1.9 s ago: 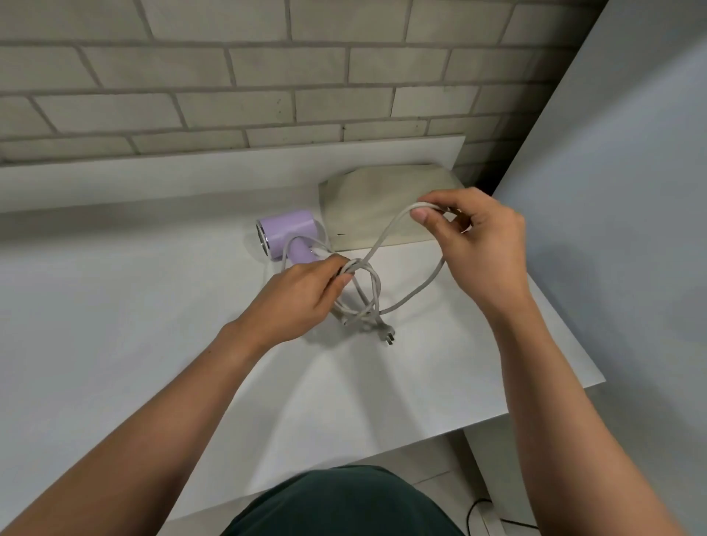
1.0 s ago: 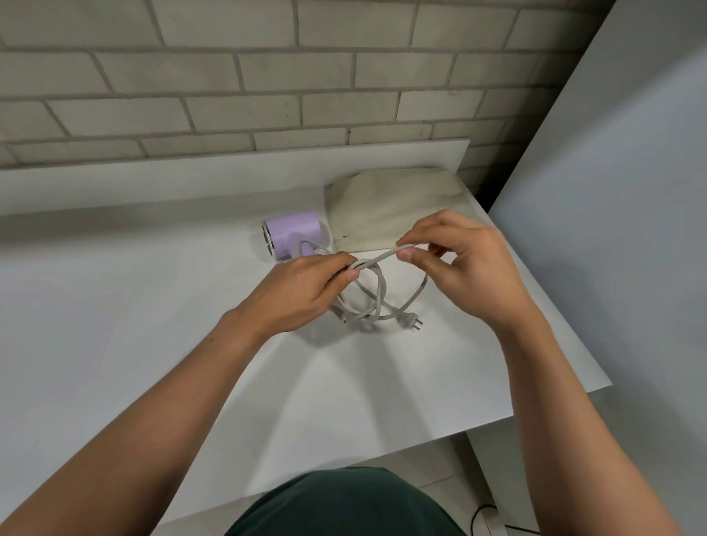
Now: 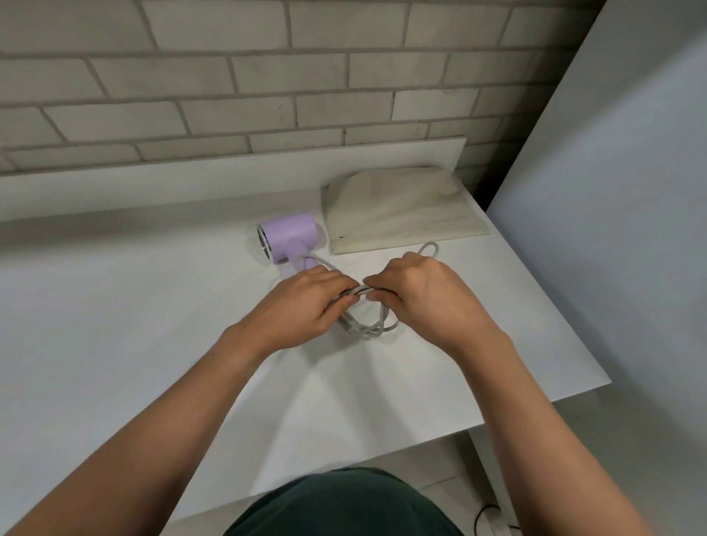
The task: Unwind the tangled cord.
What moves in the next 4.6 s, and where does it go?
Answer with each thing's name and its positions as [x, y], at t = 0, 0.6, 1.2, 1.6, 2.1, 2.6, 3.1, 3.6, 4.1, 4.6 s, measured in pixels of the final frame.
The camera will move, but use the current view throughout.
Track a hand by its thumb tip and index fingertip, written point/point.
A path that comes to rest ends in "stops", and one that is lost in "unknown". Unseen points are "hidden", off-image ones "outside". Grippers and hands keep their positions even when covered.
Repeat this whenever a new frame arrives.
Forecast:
grey power cord with plug: [368, 305] [368, 298] [356, 308] [358, 325] [362, 332] [371, 317] [360, 315] [360, 308] [376, 313] [357, 318]
left hand: [353, 295]/[347, 301] [343, 279]/[344, 285] [343, 284]/[350, 283] [349, 289]/[336, 309] [335, 335]/[356, 333] [353, 311]/[364, 305] [342, 293]/[351, 295] [338, 294]/[353, 294] [343, 298]/[353, 294] [333, 304]/[346, 298]
right hand: [370, 287]/[373, 290] [450, 225]/[446, 226] [359, 282]/[364, 285] [389, 245]/[388, 244] [394, 241]/[392, 241] [480, 247]/[472, 241] [377, 310]/[345, 294] [402, 258]/[401, 252] [433, 266]/[426, 267] [400, 303]/[370, 293]

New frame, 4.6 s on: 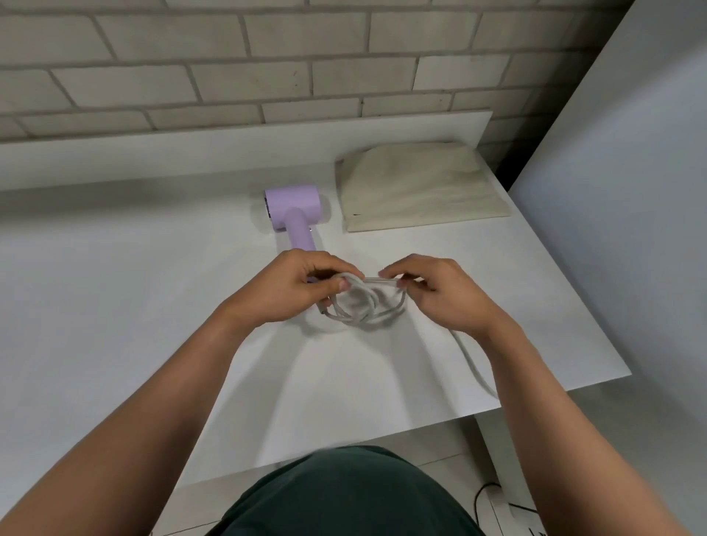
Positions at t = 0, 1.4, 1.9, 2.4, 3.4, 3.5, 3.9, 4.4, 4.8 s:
grey power cord with plug: [370, 298] [360, 294] [366, 286] [364, 314] [398, 293] [396, 294] [386, 311] [383, 302] [387, 293]
left hand: [345, 283]/[360, 277] [354, 256]/[331, 236] [346, 263]/[352, 270] [381, 205]/[377, 225] [378, 286]/[383, 289] [369, 282]/[373, 289] [368, 289]/[366, 298] [372, 301]/[365, 300] [375, 290]/[369, 288]
right hand: [415, 284]/[385, 273] [380, 286]/[374, 286] [387, 265]/[378, 267] [367, 282]/[383, 212] [462, 213]/[449, 224] [459, 229]/[449, 242] [401, 275]/[355, 239] [420, 196]/[420, 195] [466, 201]/[464, 203]

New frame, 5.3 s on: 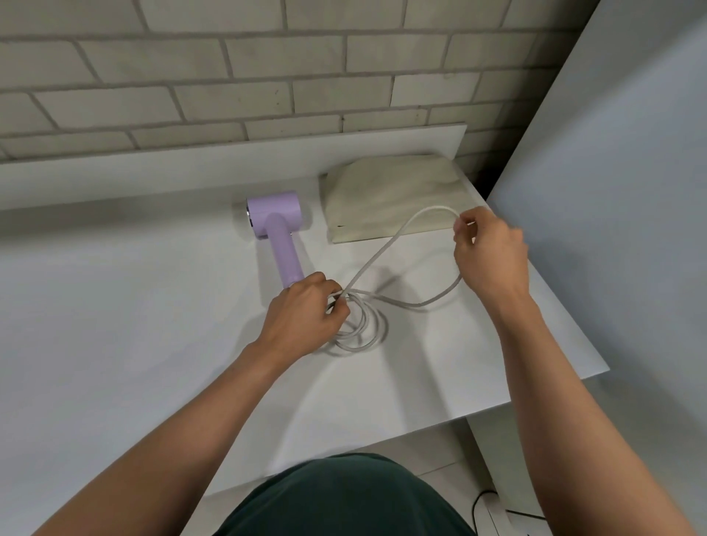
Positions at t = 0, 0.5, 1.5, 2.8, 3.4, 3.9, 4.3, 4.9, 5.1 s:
grey power cord with plug: [370, 298] [356, 310] [348, 298] [396, 285] [390, 289] [373, 290] [355, 296] [350, 306] [353, 296]
left hand: [342, 294]/[341, 299] [340, 289]/[336, 298] [338, 286]/[336, 291] [356, 295]/[350, 288] [333, 289]/[343, 292] [328, 276]/[334, 277] [333, 272]/[343, 275] [337, 295]/[343, 297] [336, 253]/[331, 269]
right hand: [466, 228]/[460, 226] [354, 281]/[353, 279] [370, 232]/[368, 228] [452, 214]/[447, 221] [474, 245]/[465, 250] [469, 306]/[465, 307] [361, 304]/[351, 270] [350, 293]/[342, 281] [357, 283]/[349, 278]

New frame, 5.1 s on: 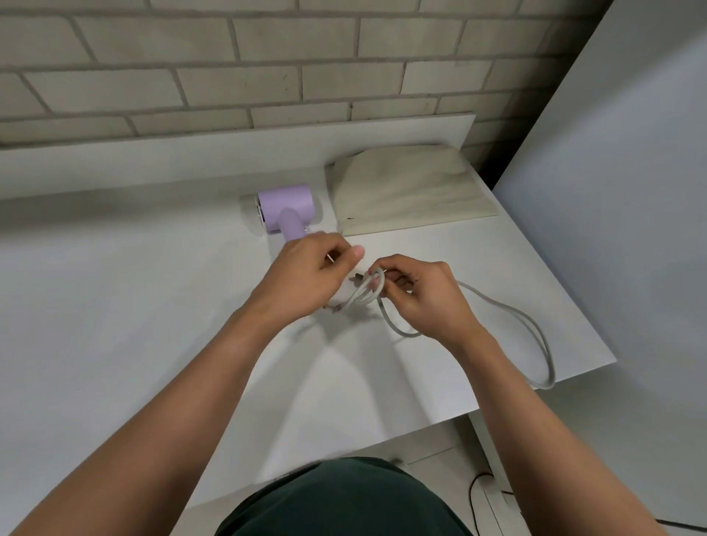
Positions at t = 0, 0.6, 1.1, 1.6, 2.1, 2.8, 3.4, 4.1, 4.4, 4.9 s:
grey power cord with plug: [377, 293] [372, 291] [377, 278] [383, 274] [382, 279] [378, 280] [386, 281] [381, 310] [379, 316] [370, 302]
purple hair dryer: [287, 212] [287, 212] [295, 202] [338, 247] [298, 202] stops
left hand: [360, 250]/[354, 266] [337, 258]/[356, 236] [350, 219]/[339, 225] [351, 202]/[341, 209] [377, 243]/[372, 246] [379, 243]/[454, 216] [335, 178]/[316, 210] [281, 225]/[280, 224] [347, 265]/[359, 217] [327, 226]/[339, 215]
right hand: [379, 279]/[371, 275] [371, 290]/[387, 291] [388, 267]/[397, 263] [398, 264]/[406, 258] [389, 256]/[385, 244] [392, 276]/[382, 280] [412, 265]/[398, 252] [405, 308]/[385, 287] [406, 293]/[392, 283] [409, 270]/[392, 260]

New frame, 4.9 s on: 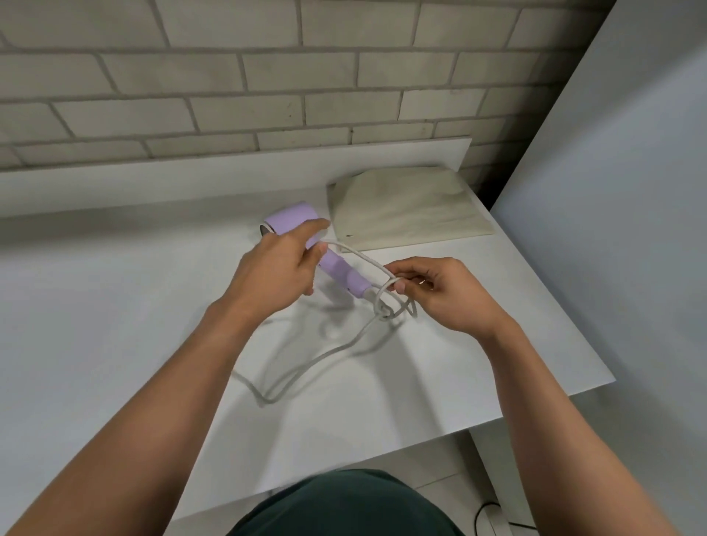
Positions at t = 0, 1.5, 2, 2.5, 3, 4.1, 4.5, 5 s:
grey power cord with plug: [362, 315] [358, 309] [346, 310] [349, 311] [343, 305] [374, 291] [366, 285] [359, 283]
left hand: [321, 242]/[333, 231] [327, 196]/[331, 208] [373, 264]/[376, 259] [316, 219]/[322, 203] [339, 232]/[343, 231] [381, 231]/[372, 239] [345, 298]/[337, 291] [376, 270]/[382, 269]
right hand: [401, 284]/[383, 274] [390, 273]/[376, 272] [389, 274]/[375, 277] [388, 283]/[377, 288] [396, 271]/[383, 272] [413, 273]/[404, 278] [409, 264]/[398, 271] [383, 286]/[378, 281]

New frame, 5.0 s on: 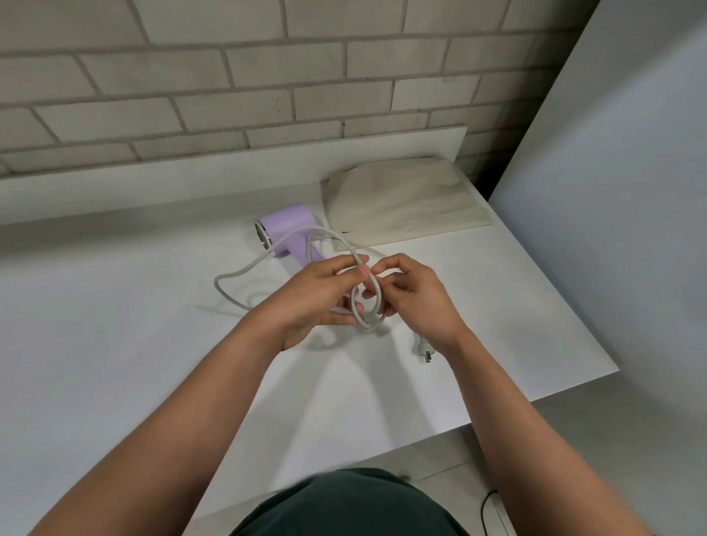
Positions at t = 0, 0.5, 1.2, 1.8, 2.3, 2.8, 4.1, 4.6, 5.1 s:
grey power cord with plug: [353, 282] [354, 287] [366, 290] [376, 288] [388, 287] [386, 283] [377, 278] [355, 291] [378, 284]
left hand: [369, 269]/[376, 266] [347, 271]/[359, 268] [348, 270]/[352, 255] [354, 258]/[372, 256] [390, 261]/[382, 267] [359, 260]/[352, 271] [335, 267]/[338, 285] [350, 268]/[353, 290] [343, 276]/[347, 301]
right hand: [378, 283]/[373, 279] [359, 316]/[358, 280] [380, 296]/[364, 272] [384, 293]/[394, 300] [397, 265]/[397, 255] [435, 279]/[426, 274] [449, 247]/[446, 253] [371, 280]/[371, 280] [478, 213]/[471, 218]

